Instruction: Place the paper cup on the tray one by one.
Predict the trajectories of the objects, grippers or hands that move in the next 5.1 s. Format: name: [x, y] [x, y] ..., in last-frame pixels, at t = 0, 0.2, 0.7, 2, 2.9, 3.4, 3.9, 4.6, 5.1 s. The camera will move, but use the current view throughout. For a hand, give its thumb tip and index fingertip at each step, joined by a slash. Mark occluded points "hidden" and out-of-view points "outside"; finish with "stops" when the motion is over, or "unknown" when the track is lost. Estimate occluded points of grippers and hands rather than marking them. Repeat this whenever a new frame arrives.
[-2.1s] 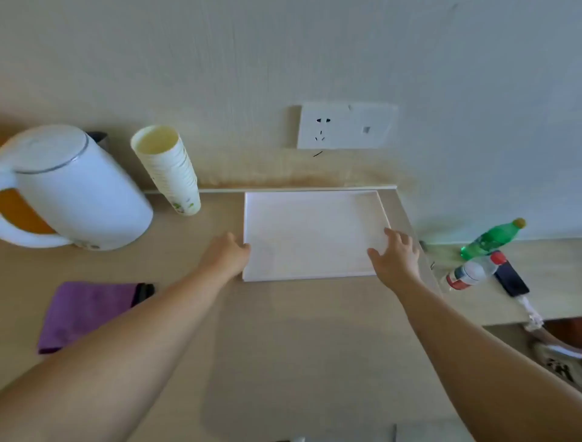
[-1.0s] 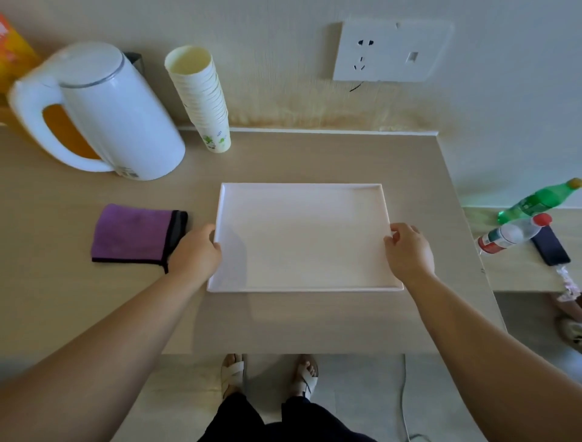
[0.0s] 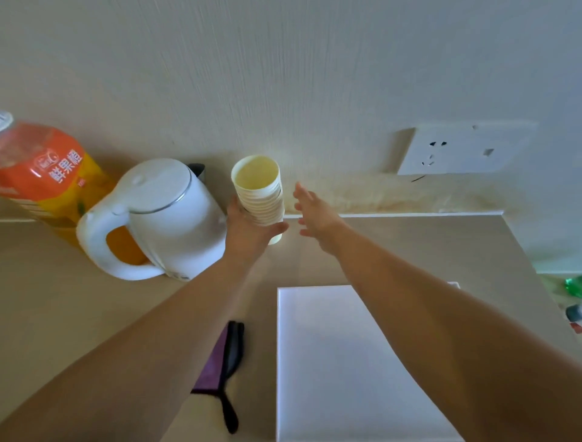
stack of paper cups: [261, 199] [262, 197] [272, 174] [211, 297] [218, 348] [223, 338] [252, 316] [286, 311] [246, 338]
paper cup with green print: hidden hidden hidden [340, 242] [303, 306] [301, 302] [307, 312] stops
paper cup with green print: hidden hidden hidden hidden hidden hidden hidden [338, 263] [389, 292]
left hand: [295, 223]/[253, 196] [292, 230]/[280, 196] [301, 208]/[274, 170] [255, 297]/[189, 202] [253, 353]/[195, 266] [257, 347]/[205, 260] [291, 332]/[261, 240] [329, 330]/[299, 224] [290, 337]/[244, 244]
right hand: [295, 182]/[292, 193] [285, 184]/[274, 200] [311, 152]/[283, 188] [333, 218]/[351, 185] [294, 325]/[325, 266] [289, 331]/[324, 267] [278, 272]/[284, 279] [324, 255]/[365, 193] [364, 284]/[392, 241]

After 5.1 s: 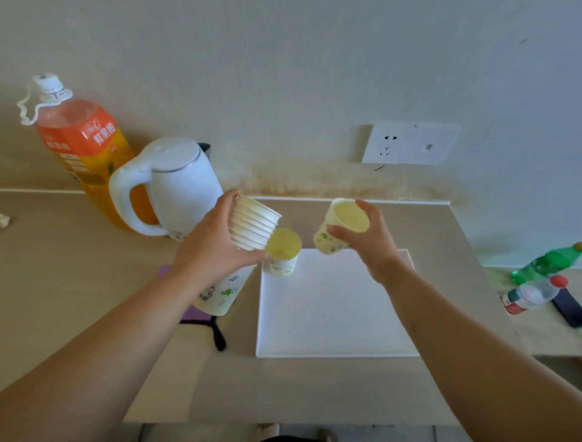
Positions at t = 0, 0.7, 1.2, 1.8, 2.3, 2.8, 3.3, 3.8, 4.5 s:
stack of paper cups: [238, 255] [237, 263] [249, 254] [289, 237] [289, 234] [309, 233] [293, 257] [291, 262] [296, 262]
paper cup with green print: [341, 226] [323, 251] stops
paper cup with green print: hidden hidden hidden hidden [336, 167] [348, 174] [384, 247] [359, 250] [362, 250]
left hand: [270, 256]/[240, 190] [267, 262]/[228, 200] [281, 260]/[247, 191] [324, 252]/[297, 177] [327, 240]/[298, 166] [343, 244]/[325, 158] [329, 256]/[302, 181] [325, 262]/[301, 190] [331, 265]/[306, 192]
right hand: [327, 229]/[350, 202] [314, 273]/[329, 245] [339, 273]/[344, 242] [332, 201]/[332, 206] [360, 151]/[359, 163] [346, 176]/[328, 174] [371, 261]/[391, 233] [351, 269]/[370, 235] [355, 271]/[365, 245]

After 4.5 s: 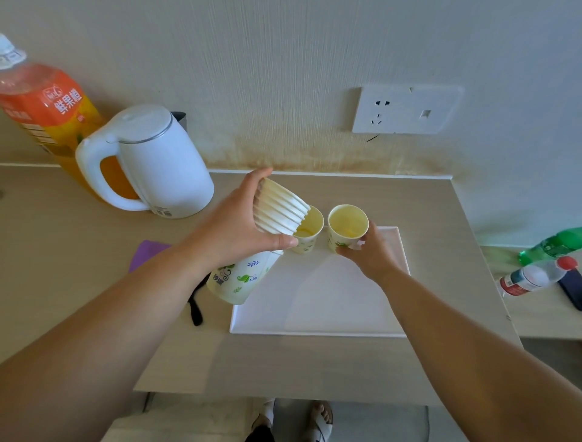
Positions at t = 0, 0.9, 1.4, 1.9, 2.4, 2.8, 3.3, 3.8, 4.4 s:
stack of paper cups: [261, 240] [291, 225] [303, 234] [300, 239] [294, 241] [298, 241] [310, 239] [282, 243] [192, 282]
paper cup with green print: hidden hidden [355, 172] [414, 224] [387, 232] stops
left hand: [297, 243]/[275, 163] [334, 234]/[307, 161] [345, 241]/[331, 165] [343, 237]/[321, 165] [335, 239]/[312, 168] [337, 241]/[312, 170] [358, 248]/[321, 183] [324, 246]/[288, 189] [235, 282]/[209, 216]
right hand: [338, 249]/[350, 223] [335, 188]/[333, 195] [356, 168]/[332, 174] [398, 231]/[422, 215] [375, 245]/[399, 218] [375, 246]/[400, 217] [380, 199]/[377, 191] [323, 187]/[319, 202] [224, 211]/[227, 211]

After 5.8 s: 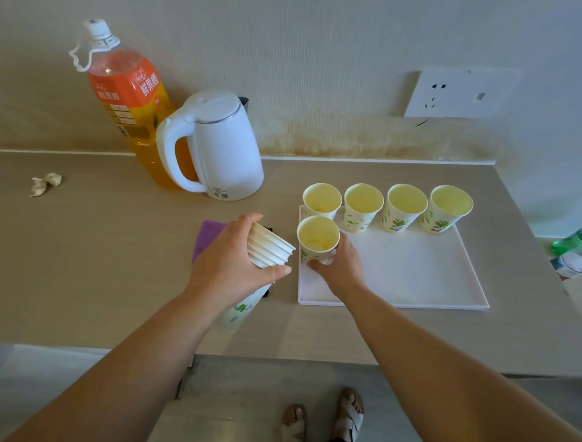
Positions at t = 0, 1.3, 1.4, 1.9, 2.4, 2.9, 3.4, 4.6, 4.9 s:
stack of paper cups: [253, 272] [297, 232] [298, 232] [298, 234] [287, 246] [289, 252] [306, 230] [333, 222] [328, 223]
paper cup with green print: hidden [335, 176] [337, 174] [407, 175] [363, 242] [363, 240] [359, 244] stops
paper cup with green print: hidden hidden hidden hidden hidden hidden hidden [372, 168] [443, 161]
left hand: [290, 264]/[262, 210] [343, 229]/[315, 172] [344, 233]/[318, 174] [342, 219]/[311, 164] [326, 234]/[303, 185] [326, 239]/[303, 189] [349, 240]/[322, 181] [383, 218]/[351, 166] [375, 209]/[344, 155]
right hand: [304, 260]/[322, 232] [360, 161]/[346, 175] [356, 158]/[354, 163] [403, 172]/[405, 160] [348, 263]/[368, 230] [349, 260]/[367, 228] [368, 211]/[366, 196] [380, 150]/[360, 165] [439, 160]/[422, 153]

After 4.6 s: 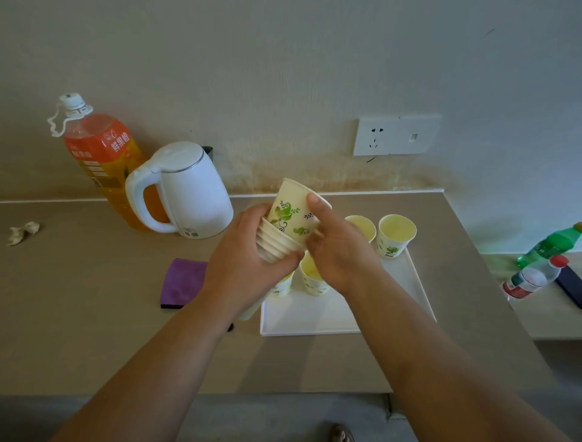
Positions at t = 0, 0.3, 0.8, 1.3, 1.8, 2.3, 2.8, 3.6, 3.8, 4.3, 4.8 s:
stack of paper cups: [266, 260] [265, 260] [277, 261] [279, 263] [292, 249] [291, 236] [297, 242] [313, 254] [314, 255] [314, 258] [318, 253]
paper cup with green print: [296, 211] [354, 203] [368, 267] [363, 267] hidden hidden hidden [363, 267] stops
paper cup with green print: hidden hidden hidden hidden hidden hidden [328, 213] [416, 261] [408, 266] [403, 268] [409, 267]
left hand: [307, 254]/[283, 209] [305, 245]/[279, 200] [315, 253]/[299, 212] [323, 263]/[292, 207] [329, 261]/[305, 207] [324, 241]/[296, 185] [331, 248]/[315, 199] [351, 237]/[326, 195] [350, 238]/[323, 197] [350, 243]/[323, 202] [352, 271]/[325, 212]
right hand: [300, 197]/[299, 205] [349, 202]/[347, 194] [354, 286]/[370, 256] [349, 291]/[362, 261] [318, 234]/[311, 242] [313, 223]/[304, 229] [328, 208]/[316, 209] [401, 275]/[429, 249] [393, 280]/[419, 253] [388, 287]/[421, 251] [374, 258]/[383, 229]

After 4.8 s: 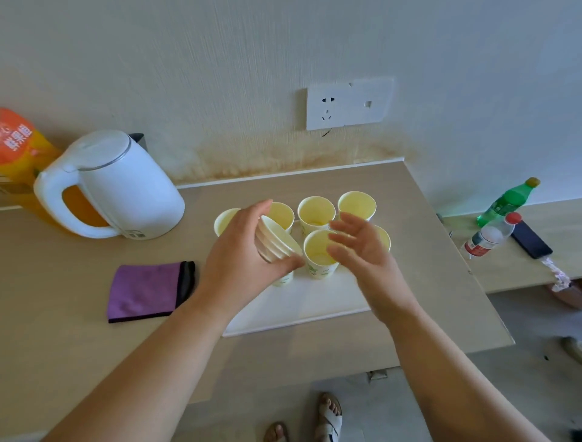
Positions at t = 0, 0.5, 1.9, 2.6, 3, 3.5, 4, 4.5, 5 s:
stack of paper cups: [268, 248] [231, 253] [178, 293] [176, 303] [203, 298] [214, 292] [231, 280] [229, 272] [229, 273]
paper cup with green print: hidden hidden [263, 298] [262, 300] [259, 304] [254, 311] stops
paper cup with green print: hidden hidden hidden hidden hidden [232, 272] [302, 243] [318, 289] [308, 291]
left hand: [307, 263]/[273, 201] [266, 267]/[233, 218] [212, 300]/[184, 252] [206, 313]/[176, 259] [244, 322]/[207, 266] [248, 304]/[227, 247] [266, 297]/[246, 231] [262, 285]/[237, 229] [263, 284]/[235, 231]
right hand: [327, 248]/[337, 213] [243, 257]/[242, 254] [252, 322]/[278, 276] [254, 332]/[280, 283] [205, 310]/[206, 308] [250, 258]/[249, 265] [300, 248]/[307, 233] [303, 310]/[329, 271] [297, 313]/[319, 274]

